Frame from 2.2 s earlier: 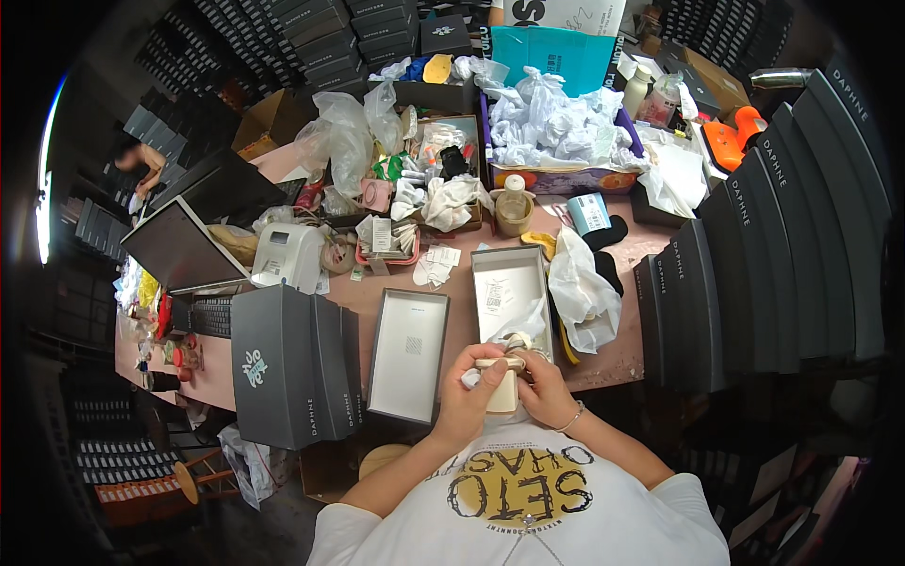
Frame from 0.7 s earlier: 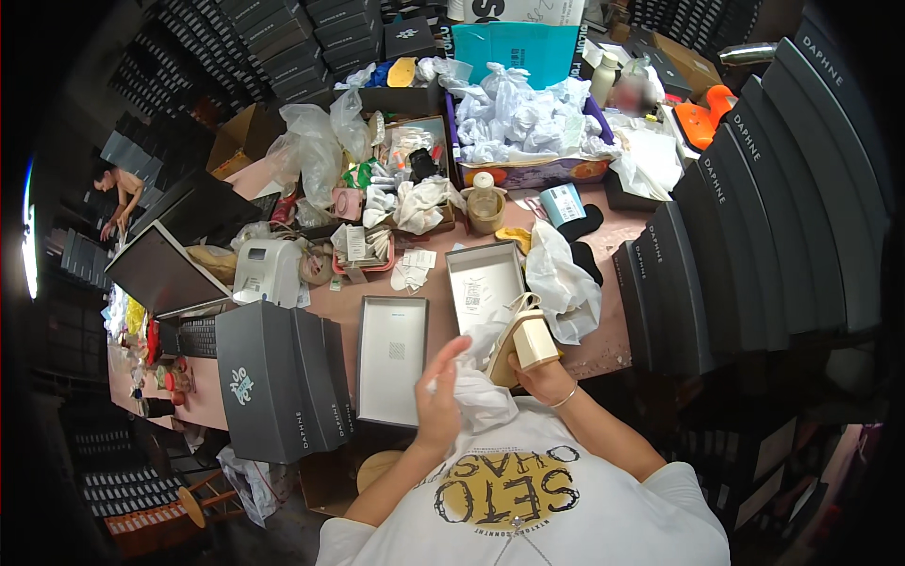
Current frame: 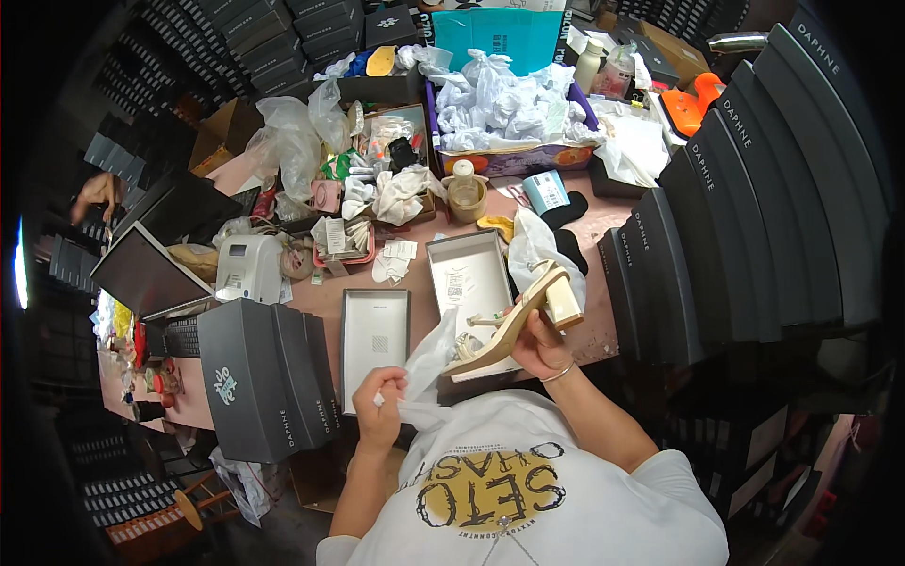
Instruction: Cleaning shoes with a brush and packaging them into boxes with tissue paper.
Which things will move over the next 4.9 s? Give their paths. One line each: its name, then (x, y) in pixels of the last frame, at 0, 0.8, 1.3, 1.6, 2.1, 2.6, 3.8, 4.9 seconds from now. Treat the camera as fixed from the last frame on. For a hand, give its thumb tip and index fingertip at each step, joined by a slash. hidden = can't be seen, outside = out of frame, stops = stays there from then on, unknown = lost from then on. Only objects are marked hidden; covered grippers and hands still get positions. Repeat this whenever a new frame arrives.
cream block-heel sandal: (512, 328) (465, 339) (432, 356) (431, 343) (450, 296) (498, 320) (521, 394) (525, 425)
white tissue shoe bag: (428, 371) (511, 339) (485, 337) (471, 333) (470, 344) (469, 354) (478, 377) (463, 405)
small white cleaning wad: (379, 399) hidden hidden hidden (442, 342) (445, 360) hidden hidden
left hand: (390, 380)/(401, 376) (439, 336)/(475, 336) (432, 337)/(467, 328) (424, 332)/(455, 325) (455, 322)/(440, 301) (461, 363)/(461, 336) (453, 403)/(459, 379) (478, 398)/(478, 384)
right hand: (535, 312)/(520, 298) (471, 385)/(451, 375) (470, 413)/(465, 389) (468, 406)/(463, 384) (459, 393)/(461, 312) (498, 376)/(501, 307) (523, 424)/(523, 400) (554, 412)/(511, 406)

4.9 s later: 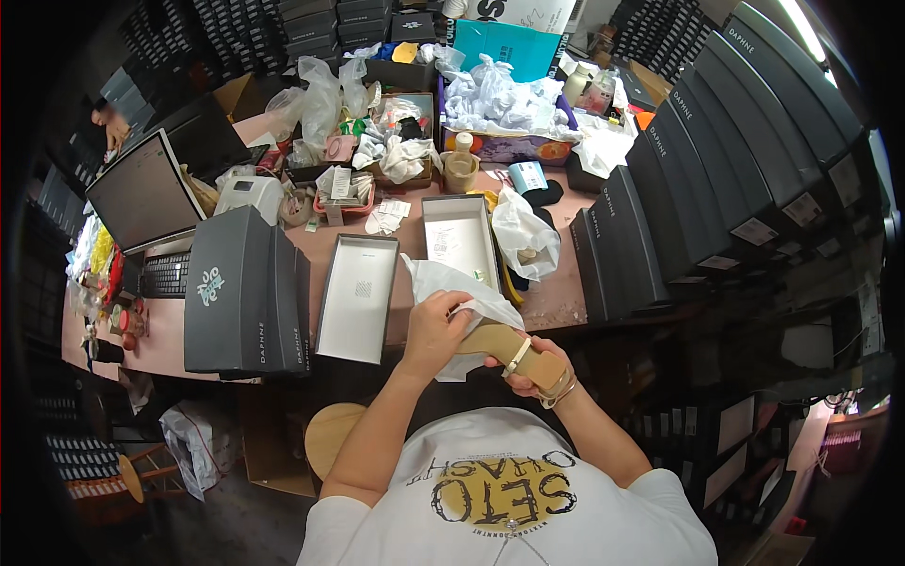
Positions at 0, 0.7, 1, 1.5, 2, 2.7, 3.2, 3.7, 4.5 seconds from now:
cream block-heel sandal: (506, 350) (494, 364) (505, 348) (498, 242) (389, 253) hidden hidden hidden hidden
white tissue shoe bag: (455, 300) (433, 305) (454, 266) (514, 180) (403, 224) (457, 259) (449, 221) stops
white tissue shoe bag: (526, 236) (526, 236) (526, 236) (526, 236) (526, 236) (526, 236) (516, 224) (490, 239) (421, 286)
left hand: (465, 309)/(466, 298) (434, 305)/(436, 296) (459, 315)/(463, 295) (546, 316)/(560, 294) (374, 284)/(393, 292) (426, 302)/(425, 281) (473, 305)/(472, 287) (443, 251)/(448, 251) (439, 264)/(445, 264)
right hand: (534, 335)/(493, 330) (536, 360)/(495, 338) (525, 332)/(488, 321) (509, 246)/(485, 242) (394, 272)/(385, 266) (458, 298)/(461, 283) (518, 257)/(524, 239) (515, 279)/(511, 258) (470, 317)/(467, 273)

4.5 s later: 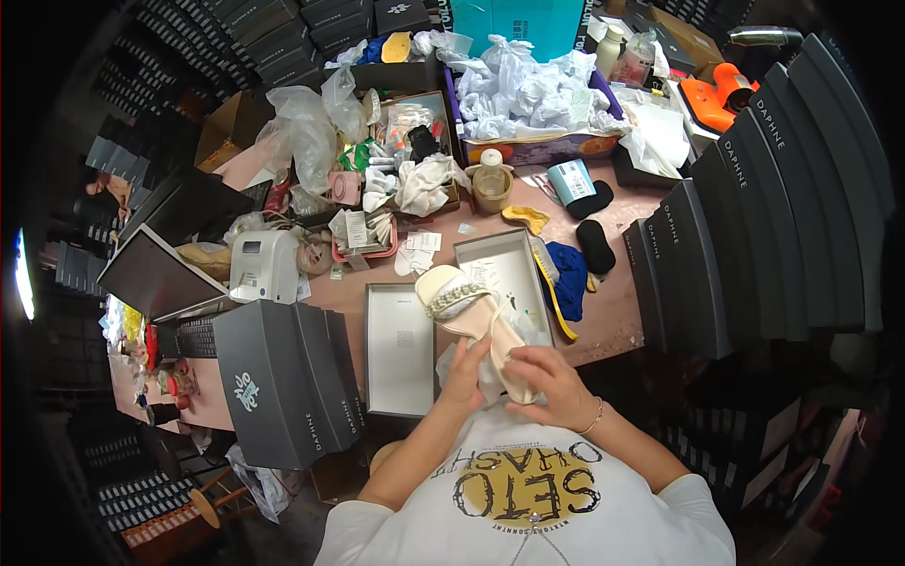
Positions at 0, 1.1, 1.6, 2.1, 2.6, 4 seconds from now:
cream block-heel sandal: (478, 323) (451, 343) (476, 327) (476, 330) (486, 331) (462, 335)
white tissue shoe bag: (464, 371) (497, 341) (473, 372) (477, 375) (482, 379) (506, 335)
left hand: (481, 336)/(488, 321) (447, 331)/(469, 321) (426, 329)/(473, 320) (444, 343)/(476, 335) (444, 345)/(476, 338) (463, 315)/(481, 306)
right hand: (520, 402)/(513, 363) (521, 353)/(522, 325) (507, 362)/(502, 326) (543, 338)/(518, 332) (535, 350)/(519, 346) (493, 406)/(484, 363)

